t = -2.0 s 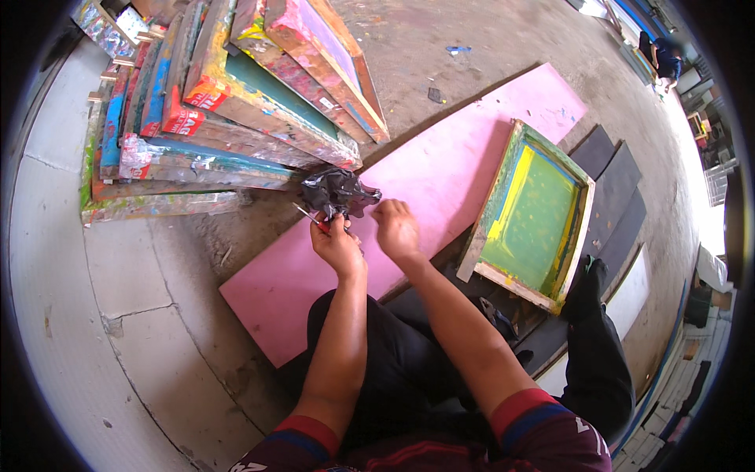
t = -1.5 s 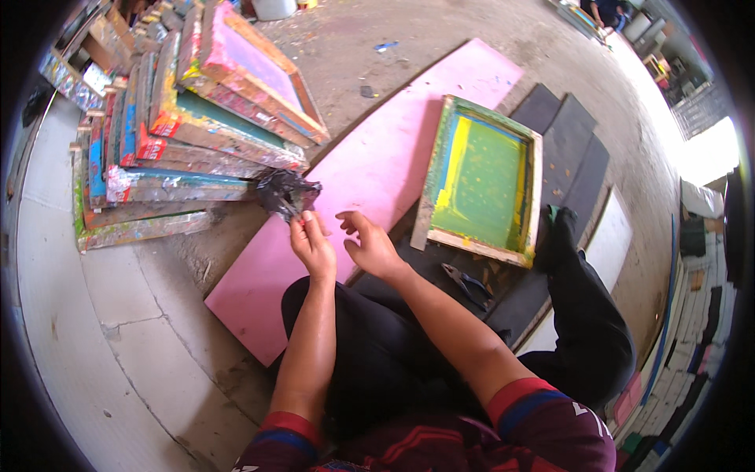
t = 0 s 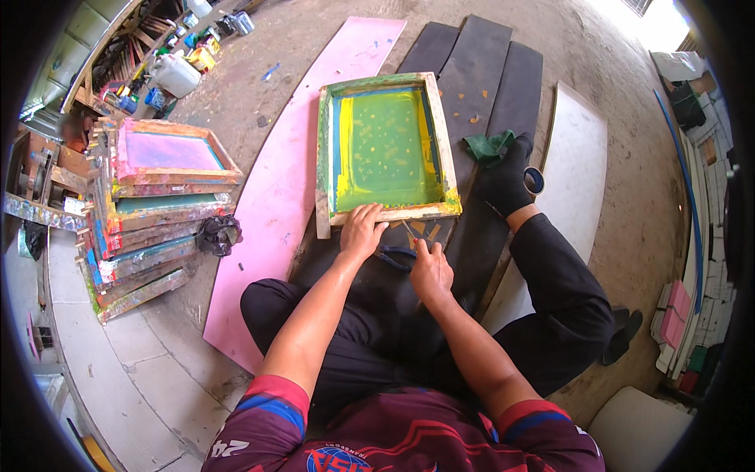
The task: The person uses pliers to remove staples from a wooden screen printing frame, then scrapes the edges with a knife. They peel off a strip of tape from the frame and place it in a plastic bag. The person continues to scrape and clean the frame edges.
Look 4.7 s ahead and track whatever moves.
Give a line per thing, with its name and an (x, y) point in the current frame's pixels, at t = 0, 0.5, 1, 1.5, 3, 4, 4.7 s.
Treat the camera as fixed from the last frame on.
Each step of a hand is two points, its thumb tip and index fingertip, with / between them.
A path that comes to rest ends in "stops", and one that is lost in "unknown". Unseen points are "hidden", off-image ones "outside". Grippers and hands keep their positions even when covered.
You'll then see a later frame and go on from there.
red-handled screwdriver: (412, 237) (408, 233) (406, 227) (402, 217) (391, 269) (395, 289) (395, 289)
left hand: (386, 224)/(380, 205) (388, 222)/(380, 205) (389, 220)/(381, 205) (389, 219)/(382, 207) (380, 220)/(379, 216) (417, 216)/(417, 208) (431, 211)/(426, 210)
right hand: (420, 257)/(418, 245) (412, 250)/(413, 235) (409, 251)/(410, 233) (406, 234)/(407, 222) (397, 278)/(403, 267) (433, 206)/(434, 203) (441, 219)/(447, 202)

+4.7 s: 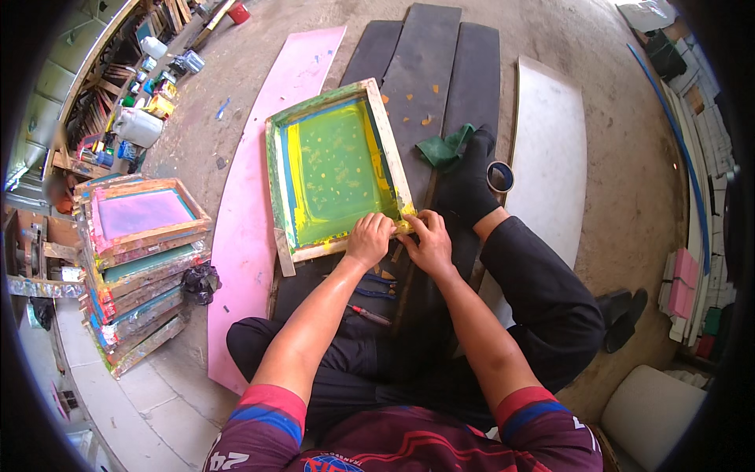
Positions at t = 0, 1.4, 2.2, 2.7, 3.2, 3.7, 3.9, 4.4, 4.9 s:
red-handled screwdriver: (367, 314) (367, 314) (367, 314) (367, 314) (367, 314) (371, 303) (417, 273) (417, 221) (416, 241)
right hand: (405, 235)/(408, 218) (413, 232)/(412, 229) (415, 234)/(417, 233) (414, 240)/(415, 235) (389, 266)/(393, 260) (388, 307)/(386, 298) (423, 276)/(425, 271) (411, 228)/(416, 216) (416, 244)/(420, 237)

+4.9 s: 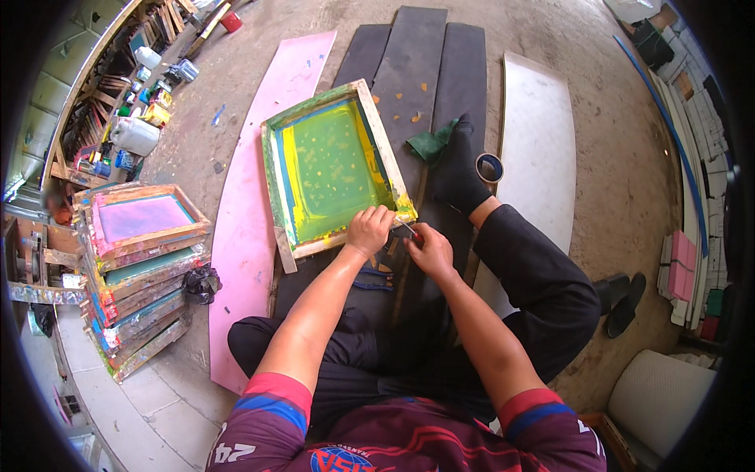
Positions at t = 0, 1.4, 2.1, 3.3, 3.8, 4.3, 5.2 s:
red-handled screwdriver: (412, 232) (409, 233) (413, 231) (419, 205) (413, 203) (416, 203) (401, 280)
paint-stained strip of tape: hidden hidden hidden (406, 210) (397, 207) (336, 155) (362, 172)
left hand: (394, 219)/(390, 218) (397, 219)/(393, 218) (397, 217)/(393, 216) (402, 212)/(397, 209) (399, 203)/(393, 203) (311, 179)/(316, 185) (359, 222)/(358, 224)
right hand: (412, 237)/(415, 230) (406, 244)/(415, 232) (411, 240)/(420, 226) (421, 220)/(431, 219) (408, 216)/(417, 218) (412, 216)/(420, 220) (383, 186)/(388, 193)

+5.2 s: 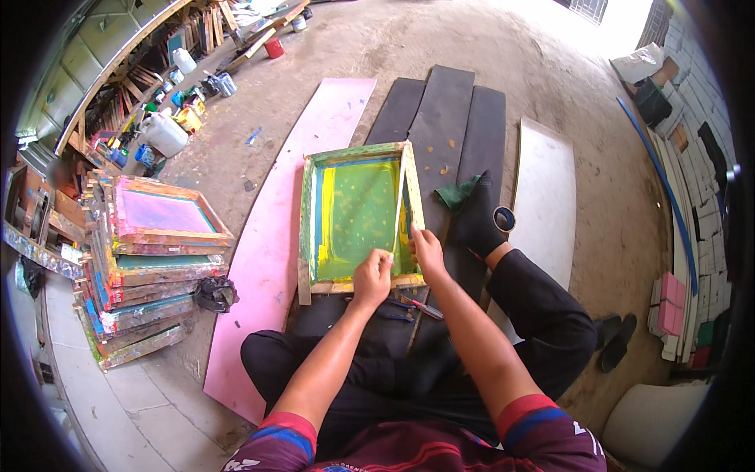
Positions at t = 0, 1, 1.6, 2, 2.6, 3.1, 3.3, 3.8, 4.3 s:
wooden screen printing frame with green mesh: (359, 218) (363, 231) (363, 229) (364, 228) (362, 232) stops
red utility knife: hidden hidden hidden hidden (477, 261) (465, 267) (468, 273) (343, 305) (322, 304)
paint-stained strip of tape: (398, 212) (403, 280) (372, 227) (370, 229) (389, 252) (349, 240) (342, 240) (338, 237) (337, 234)
left hand: (390, 256)/(387, 258) (325, 275)/(307, 269) (307, 278)/(302, 274) (312, 278)/(306, 274) (315, 279)/(317, 279) (293, 271)/(303, 273) (290, 271)/(298, 277) (280, 281)/(294, 286) (279, 282)/(293, 288)
right hand: (411, 227)/(412, 235) (417, 257)/(422, 254) (358, 256)/(358, 274) (359, 255)/(359, 268) (416, 256)/(420, 254) (474, 266)/(479, 259) (471, 268)/(478, 268) (353, 318)/(353, 302) (330, 316)/(330, 296)

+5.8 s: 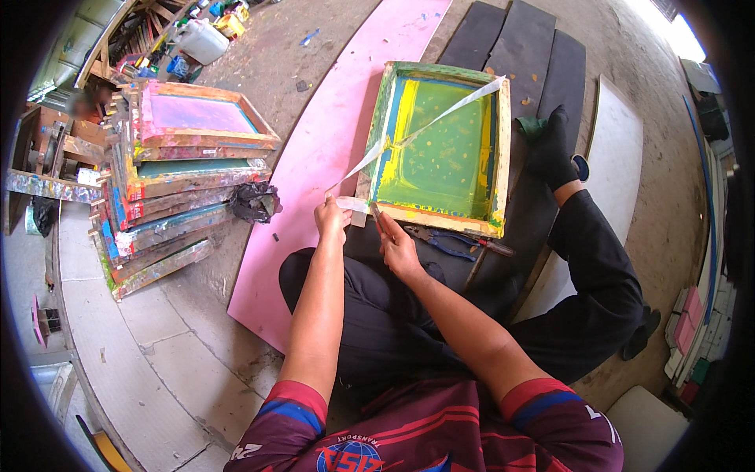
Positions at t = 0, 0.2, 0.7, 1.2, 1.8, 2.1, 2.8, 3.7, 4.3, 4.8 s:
red utility knife: (380, 221) (379, 220) (380, 229) (379, 219) (379, 231) (385, 222) (435, 201) (531, 204) hidden hidden
paint-stained strip of tape: (399, 143) (401, 142) (398, 143) (398, 143) (399, 143) (405, 147) (418, 146) (479, 217) (497, 207) (506, 195)
left hand: (328, 191)/(343, 200) (328, 190)/(343, 199) (328, 191)/(343, 199) (327, 191)/(343, 199) (328, 190)/(343, 198) (332, 186)/(344, 198) (349, 185)/(359, 187) (447, 232)/(448, 236) (475, 297)/(470, 289) (459, 256)/(472, 219)
right hand: (383, 233)/(384, 210) (383, 234)/(384, 211) (386, 243)/(386, 221) (385, 234)/(385, 212) (386, 245)/(386, 221) (392, 240)/(390, 217) (434, 215)/(435, 215) (531, 214)/(536, 204) (500, 128)/(489, 138) (500, 92)/(507, 101)

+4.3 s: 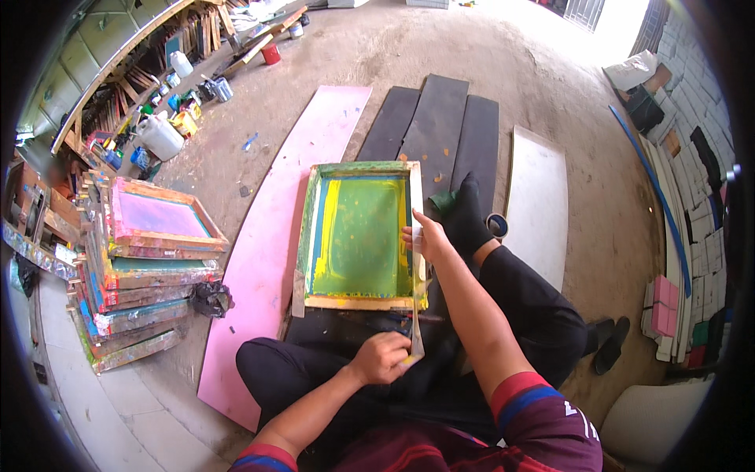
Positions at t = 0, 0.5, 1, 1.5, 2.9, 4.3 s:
paint-stained strip of tape: (418, 283) (434, 268) (445, 263) (445, 281) (376, 199) (402, 239)
left hand: (407, 364)/(401, 358) (395, 331)/(402, 297) (334, 264)/(306, 237) (324, 260)/(302, 241) (328, 260)/(309, 241) (328, 260)/(309, 241)
right hand: (415, 211)/(408, 220) (415, 174)/(424, 181) (423, 165)/(430, 165) (420, 162)/(434, 171) (377, 152)/(376, 158) (322, 187)/(329, 190)

